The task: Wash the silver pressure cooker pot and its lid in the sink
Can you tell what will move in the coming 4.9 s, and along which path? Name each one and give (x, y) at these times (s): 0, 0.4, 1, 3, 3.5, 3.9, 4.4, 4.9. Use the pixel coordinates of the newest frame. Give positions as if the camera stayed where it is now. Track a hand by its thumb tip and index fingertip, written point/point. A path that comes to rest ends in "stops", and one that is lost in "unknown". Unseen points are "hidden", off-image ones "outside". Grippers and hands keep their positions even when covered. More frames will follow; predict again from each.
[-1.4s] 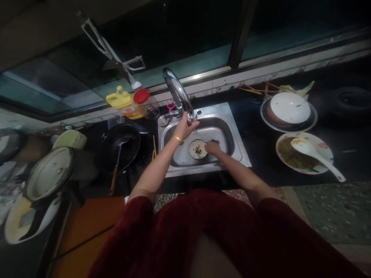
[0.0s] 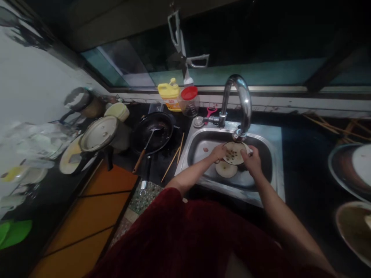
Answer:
small white bowl with dark rim: (234, 153) (240, 147) (228, 154) hidden (227, 166) (227, 166) (226, 165) hidden
left hand: (227, 148)/(228, 145) (231, 150)/(230, 144) (220, 153)/(222, 145) unknown
right hand: (242, 150)/(246, 147) (258, 154)/(260, 154) unknown

